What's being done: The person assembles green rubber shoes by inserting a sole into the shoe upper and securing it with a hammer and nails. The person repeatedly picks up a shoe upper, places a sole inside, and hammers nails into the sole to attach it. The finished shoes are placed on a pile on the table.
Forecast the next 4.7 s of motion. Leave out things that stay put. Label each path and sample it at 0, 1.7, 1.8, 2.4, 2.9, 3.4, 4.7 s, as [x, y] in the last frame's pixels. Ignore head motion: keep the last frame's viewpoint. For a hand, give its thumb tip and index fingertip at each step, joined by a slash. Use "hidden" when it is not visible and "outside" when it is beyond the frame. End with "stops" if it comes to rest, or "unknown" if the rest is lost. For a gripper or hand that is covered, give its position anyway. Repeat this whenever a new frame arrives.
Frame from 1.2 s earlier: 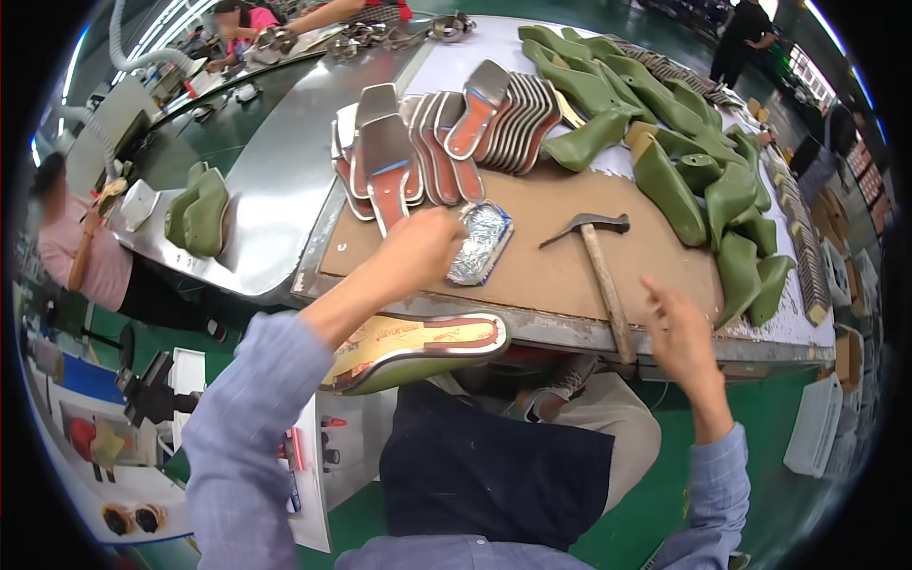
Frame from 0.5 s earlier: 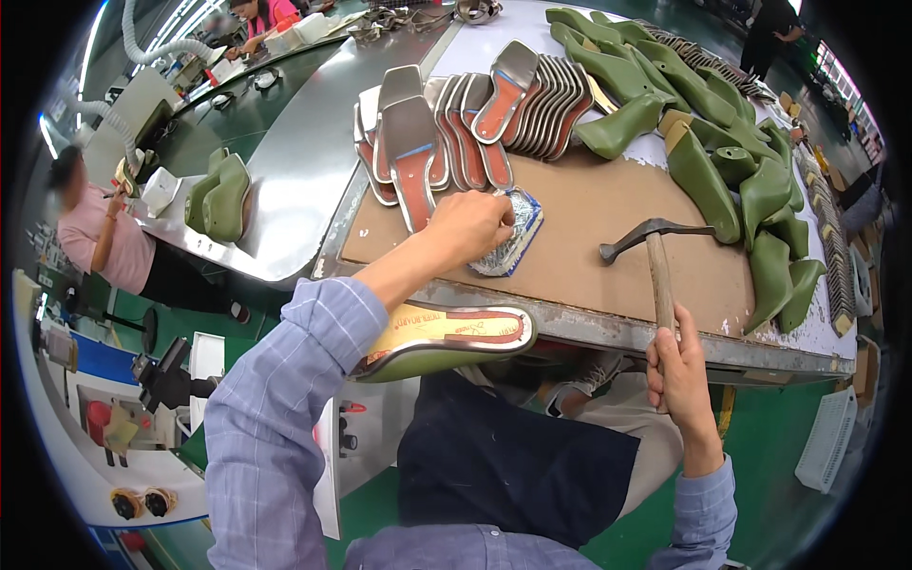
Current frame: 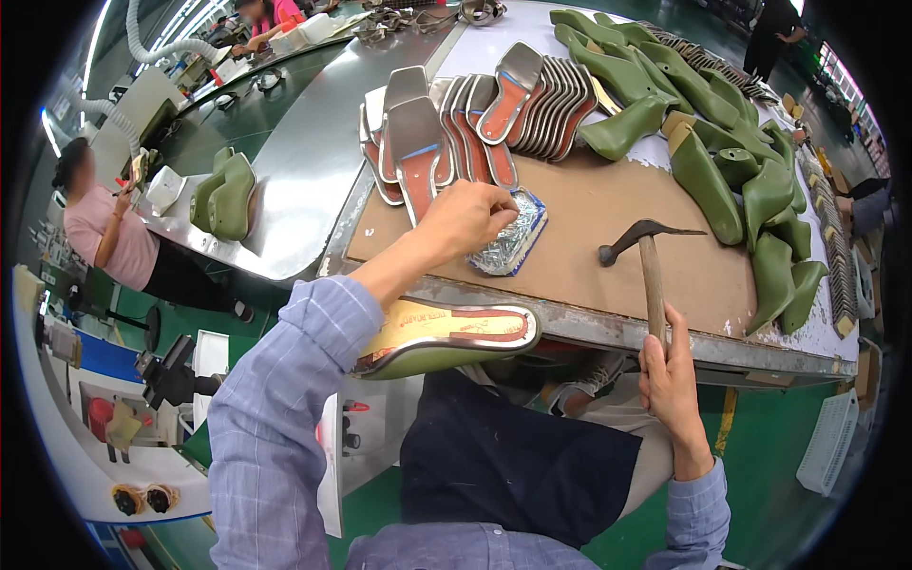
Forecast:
wooden-handled hammer: [653, 285] [613, 313] [629, 306] [654, 321] [739, 234] [568, 325] [677, 292]
green shoe last: [432, 359] [432, 347] [436, 344] [436, 343] [436, 346] [440, 346] [252, 204]
red and tan shoe sole: [445, 328] [433, 325] [437, 322] [438, 323] [436, 327] [442, 322] [271, 207]
left hand: [510, 217]/[506, 210] [509, 338]/[499, 298] [502, 340]/[496, 290] [479, 356]/[463, 304] [484, 354]/[467, 305] [486, 357]/[465, 307] [299, 184]/[277, 164]
right hand: [649, 340]/[658, 304] [637, 399]/[649, 350] [648, 401]/[665, 352] [660, 416]/[687, 366] [713, 391]/[737, 334] [616, 400]/[618, 352] [705, 220]/[726, 187]

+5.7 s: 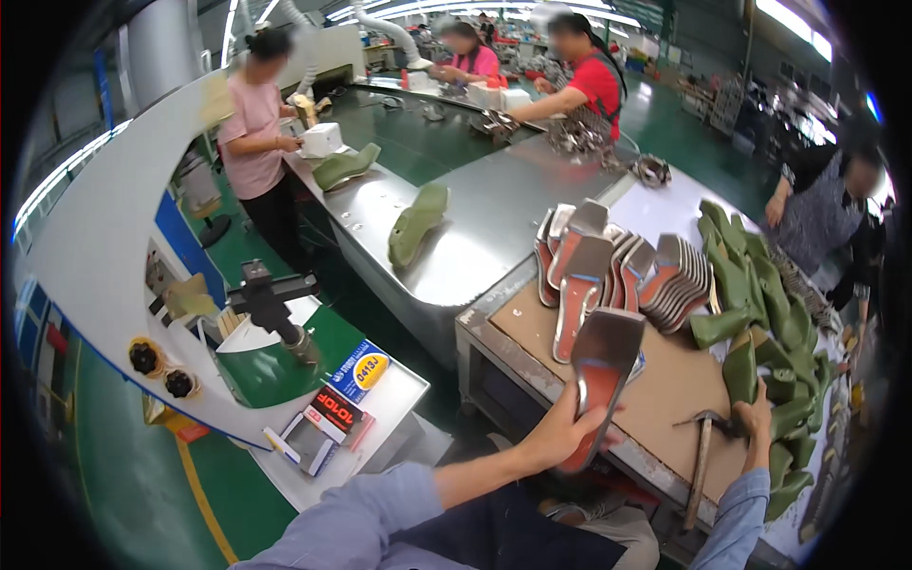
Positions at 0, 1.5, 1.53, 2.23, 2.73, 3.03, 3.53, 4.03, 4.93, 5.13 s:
wooden-handled hammer: [701, 459] [701, 459] [701, 459] [701, 459] [698, 444] [714, 459] [651, 466] [679, 489] [688, 474] [636, 474]
green shoe last: [740, 370] [549, 419] [553, 420] [556, 428] [571, 414] [568, 416] [565, 417] [562, 420] [551, 418] [559, 416]
red and tan shoe sole: [600, 385] [547, 401] [555, 401] [558, 407] [561, 403] [559, 404] [558, 405] [556, 408] [549, 406] [557, 404]
left hand: [604, 409]/[604, 377] [581, 360]/[599, 346] [610, 364]/[625, 355] [640, 363]/[646, 359] [595, 435]/[596, 431] [588, 436]/[589, 431] [591, 445]/[598, 425] [557, 449]/[582, 415] stops
right hand: [739, 410]/[761, 377] [577, 458]/[590, 432] [582, 458]/[596, 433] [574, 459]/[590, 431] [689, 484]/[702, 458] [694, 502]/[713, 475] [638, 521]/[659, 489] [639, 540]/[674, 515] [649, 526]/[674, 505] [616, 520]/[640, 495]

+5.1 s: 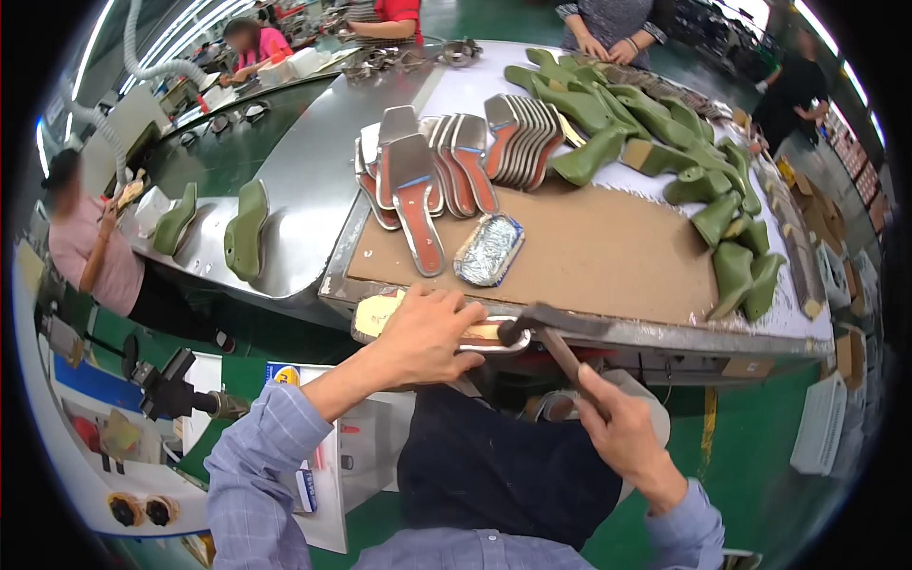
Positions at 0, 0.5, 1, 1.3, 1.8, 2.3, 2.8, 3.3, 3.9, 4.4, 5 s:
wooden-handled hammer: [560, 351] [640, 317] [628, 290] [828, 315] [529, 301] [449, 239] [641, 250] stops
green shoe last: [245, 231] [245, 231] [285, 219] [336, 211] [369, 228] [297, 213] [215, 197] [205, 226] [205, 226] [197, 208] hidden
green shoe last: [439, 338] [432, 343] [432, 343] [432, 343] [432, 343] [432, 343] [425, 307] [419, 273] [240, 229] [209, 215] [221, 217]
red and tan shoe sole: [262, 235] [267, 215] [271, 194] [308, 174] [345, 187] [318, 187] [227, 202] [212, 235] hidden hidden hidden
red and tan shoe sole: [439, 323] [436, 322] [436, 322] [436, 322] [436, 322] [436, 322] [436, 322] [464, 250] [263, 239] hidden hidden
red and tan shoe sole: [415, 201] [415, 201] [415, 201] [415, 201] [415, 201] [415, 201] [415, 201] [415, 201] [415, 201] [415, 201] [373, 180]
left hand: [477, 362]/[477, 319] [297, 214]/[276, 190] [266, 196]/[288, 203] [312, 167]/[344, 174] [347, 180]/[376, 180] [346, 208]/[318, 198] [220, 234]/[199, 205] [264, 246]/[270, 237] [239, 253]/[212, 255] [209, 232]/[184, 220] [373, 221]/[346, 205]
right hand: [577, 402]/[583, 367] [642, 366]/[654, 334] [602, 354]/[636, 307] [568, 345]/[569, 303] [530, 386]/[555, 366] [478, 307]/[471, 250] [589, 296]/[593, 260] [469, 318]/[491, 273] [570, 291]/[569, 254] [555, 307]/[558, 270] [581, 289]/[597, 255]

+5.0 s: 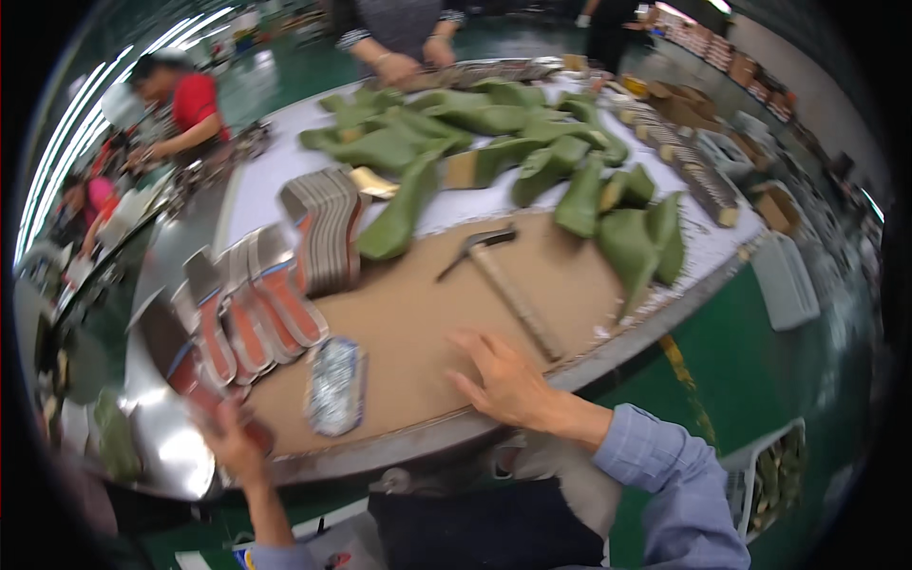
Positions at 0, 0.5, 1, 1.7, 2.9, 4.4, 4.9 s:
wooden-handled hammer: [506, 285] [506, 285] [506, 285] [506, 285] [506, 285] [503, 374] [483, 434]
green shoe last: [628, 256] [619, 259] [413, 494] [333, 523] [330, 505] [326, 514] [324, 520]
red and tan shoe sole: [192, 373] [266, 437] [280, 470] [304, 516] [319, 497] [315, 506] [312, 509]
left hand: [222, 402]/[195, 391] [270, 451]/[249, 424] [385, 473]/[404, 424] [256, 522]/[242, 492] [326, 473]/[319, 468] [379, 484]/[379, 478] [393, 503]/[365, 467]
right hand: [452, 381]/[453, 336] [641, 304]/[660, 280] [363, 400]/[357, 377] [396, 500]/[352, 476] [399, 495]/[352, 471] [546, 442]/[539, 389] [537, 490]/[526, 435]

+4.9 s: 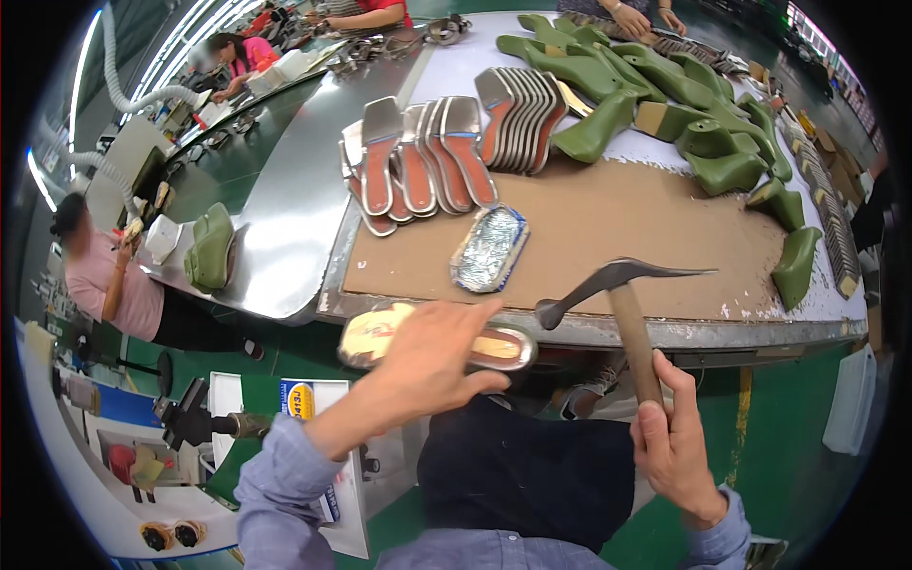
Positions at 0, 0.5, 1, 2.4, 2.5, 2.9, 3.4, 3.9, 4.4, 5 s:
wooden-handled hammer: [631, 328] [611, 375] [762, 318] [651, 304] stops
green shoe last: [435, 359] [446, 364] [447, 369] [255, 242] [251, 242] [262, 237] stops
green shoe last: [795, 266] [795, 266] [795, 266] [812, 252] [809, 253] [774, 235] [725, 239] [762, 233] [354, 325] [436, 339]
red and tan shoe sole: [435, 341] [445, 346] [448, 348] [278, 253] [274, 253] [281, 240] stops
red and tan shoe sole: [494, 114] [494, 114] [494, 114] [494, 114] [494, 114] [494, 114] [502, 106] [480, 62] [386, 289] [441, 352]
left hand: [503, 374]/[496, 327] [491, 379]/[476, 328] [482, 380]/[482, 333] [255, 269]/[243, 269] [257, 268]/[245, 269] [476, 164]/[471, 140] [508, 127]/[485, 110] [529, 113]/[484, 82] [373, 244]/[446, 205] [420, 282]/[432, 253]
right hand: [647, 405]/[662, 347] [612, 443]/[628, 399] [686, 434]/[716, 379] [773, 260]/[802, 263] [780, 263]/[806, 270] [766, 283]/[790, 251] [727, 308]/[733, 259] [722, 295]/[736, 256] [505, 379]/[519, 280] [510, 376]/[491, 350]

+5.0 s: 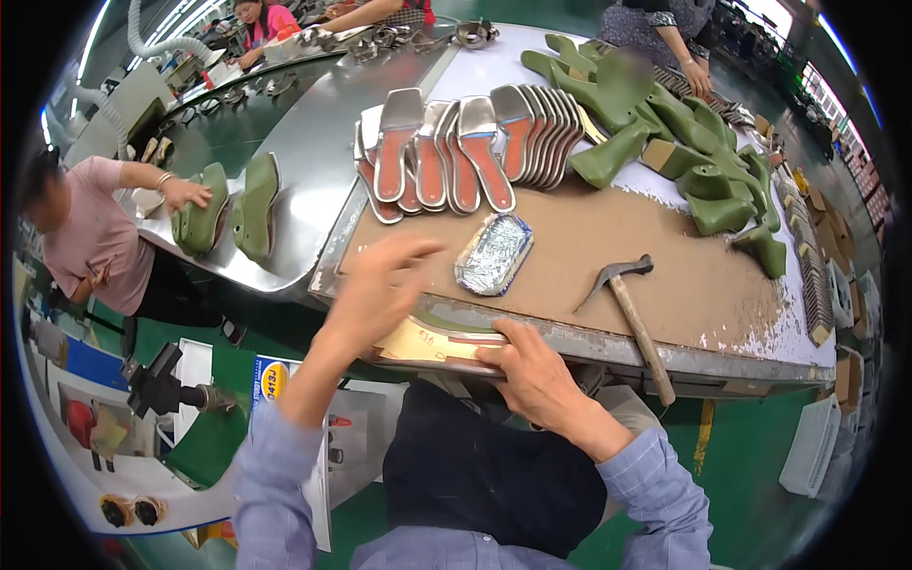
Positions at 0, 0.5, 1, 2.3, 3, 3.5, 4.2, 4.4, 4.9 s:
wooden-handled hammer: [634, 321] [634, 321] [634, 321] [575, 366] [613, 369] [791, 372] [605, 288] [651, 275] [646, 274]
green shoe last: [445, 331] [447, 331] [438, 347] [432, 361] [432, 364] [430, 363] [416, 364] [437, 300] [275, 209]
red and tan shoe sole: [435, 346] [434, 350] [426, 345] [431, 343] [430, 348] [430, 345] [414, 346] [390, 335] [304, 218]
left hand: [418, 274]/[435, 247] [490, 253]/[493, 245] [473, 319]/[468, 315] [496, 354]/[492, 345] [465, 385]/[470, 333] [473, 382]/[468, 335] [474, 378]/[492, 327] [454, 305]/[426, 233] [279, 242]/[251, 247]
right hand: [496, 378]/[482, 350] [490, 379]/[478, 356] [492, 386]/[484, 351] [604, 434]/[600, 396] [636, 435]/[656, 394] [679, 437]/[704, 388] [628, 338]/[622, 303] [651, 328]/[648, 301] [647, 328]/[645, 307]

